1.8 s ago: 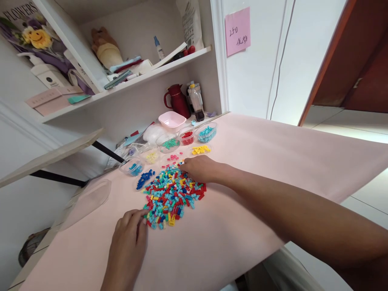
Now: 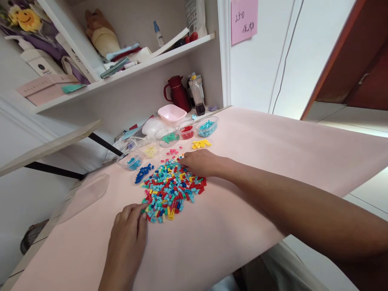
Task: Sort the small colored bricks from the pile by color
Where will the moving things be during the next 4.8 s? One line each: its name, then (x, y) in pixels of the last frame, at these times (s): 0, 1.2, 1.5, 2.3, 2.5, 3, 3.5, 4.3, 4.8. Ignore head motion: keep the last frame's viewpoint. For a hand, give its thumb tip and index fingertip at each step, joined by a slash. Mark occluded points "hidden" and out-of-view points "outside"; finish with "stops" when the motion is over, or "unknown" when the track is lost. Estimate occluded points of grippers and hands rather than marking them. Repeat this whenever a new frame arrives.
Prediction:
right hand: (190, 169)/(186, 168) (186, 179)/(178, 179) (185, 179)/(177, 180) (185, 183)/(177, 179) stops

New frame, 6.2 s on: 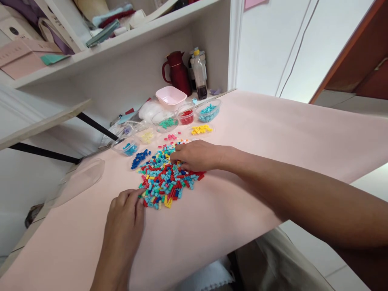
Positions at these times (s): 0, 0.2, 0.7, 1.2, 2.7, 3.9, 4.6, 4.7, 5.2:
left hand: (141, 201)/(145, 191) (141, 201)/(146, 191) (134, 205)/(146, 194) (130, 204)/(142, 197) (97, 181)/(92, 180) (113, 172)/(114, 171) (114, 171)/(116, 170) stops
right hand: (182, 168)/(174, 164) (182, 168)/(174, 165) (181, 169)/(172, 168) (180, 168)/(173, 169) (183, 135)/(181, 141) (205, 152)/(198, 152) (200, 152)/(194, 154) stops

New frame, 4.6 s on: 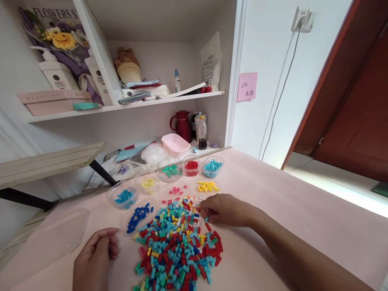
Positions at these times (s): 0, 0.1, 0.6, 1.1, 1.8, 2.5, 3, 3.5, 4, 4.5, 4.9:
left hand: (111, 237)/(113, 233) (111, 237)/(113, 233) (115, 236)/(116, 232) (117, 236)/(120, 231) (115, 237)/(119, 233) (120, 233)/(123, 230) stops
right hand: (216, 220)/(209, 221) (216, 220)/(209, 221) (215, 221)/(209, 223) (212, 217)/(206, 220) (209, 147)/(205, 147) (213, 246)/(203, 234) (205, 233)/(202, 229) (207, 221)/(204, 220) (213, 230)/(209, 224) (213, 232)/(208, 225) (208, 231)/(208, 225)

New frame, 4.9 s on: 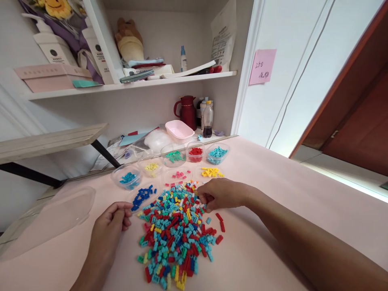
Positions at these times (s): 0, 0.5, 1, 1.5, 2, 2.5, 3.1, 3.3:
small light blue brick: hidden hidden (199, 198) (195, 181) (198, 164) hidden hidden hidden
right hand: (210, 212)/(210, 206) (211, 215)/(209, 208) (210, 205)/(208, 203) (196, 182)/(195, 185) (202, 160)/(201, 164) (224, 145)/(221, 145) (207, 208)/(203, 208) (214, 218)/(205, 220)

